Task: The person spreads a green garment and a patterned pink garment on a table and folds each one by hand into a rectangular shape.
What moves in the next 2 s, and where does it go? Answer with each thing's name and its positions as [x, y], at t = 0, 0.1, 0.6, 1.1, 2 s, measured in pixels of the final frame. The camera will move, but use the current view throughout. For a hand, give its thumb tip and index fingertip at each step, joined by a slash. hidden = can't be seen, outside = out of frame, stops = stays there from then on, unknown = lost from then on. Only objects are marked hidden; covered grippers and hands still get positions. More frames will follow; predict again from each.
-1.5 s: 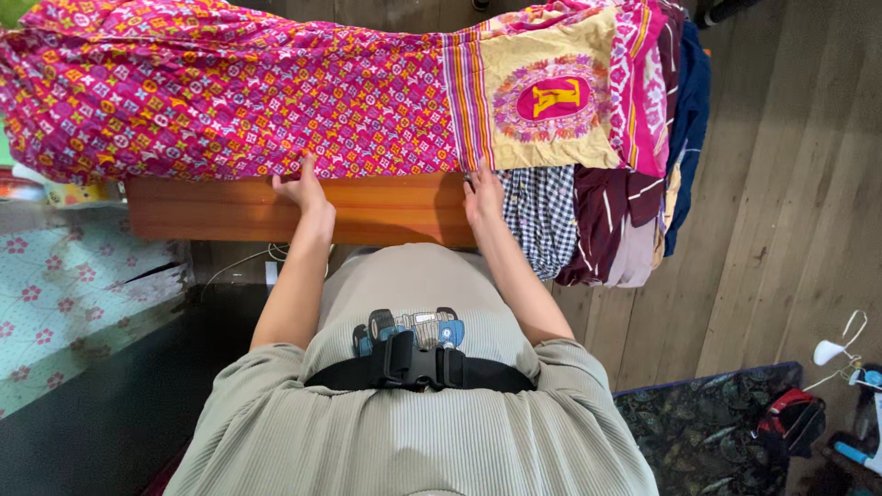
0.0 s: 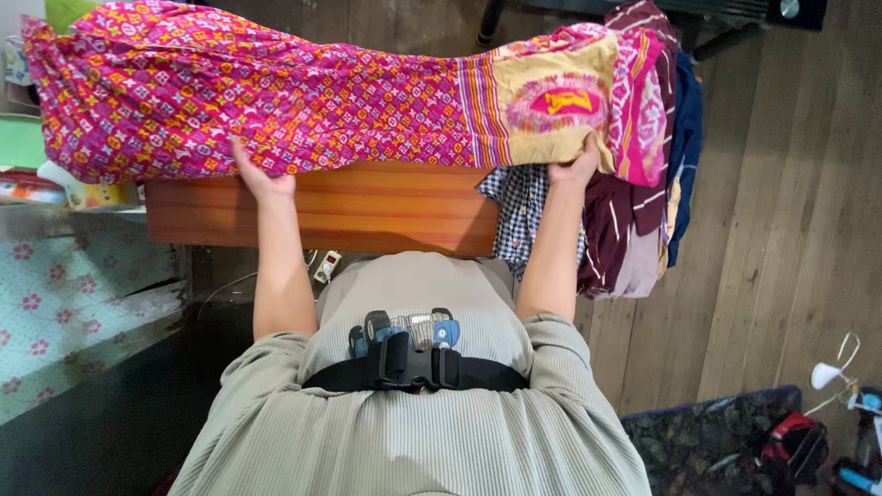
pink patterned garment: [351, 107] [349, 106] [344, 80] [340, 96] [367, 134]
left hand: [233, 136]/[241, 125] [211, 145]/[224, 132] [148, 116]/[162, 116] [117, 103]/[128, 83] [318, 109]/[313, 87]
right hand: [594, 129]/[582, 115] [612, 124]/[601, 109] [658, 60]/[640, 61] [657, 86]/[651, 76] [582, 133]/[598, 151]

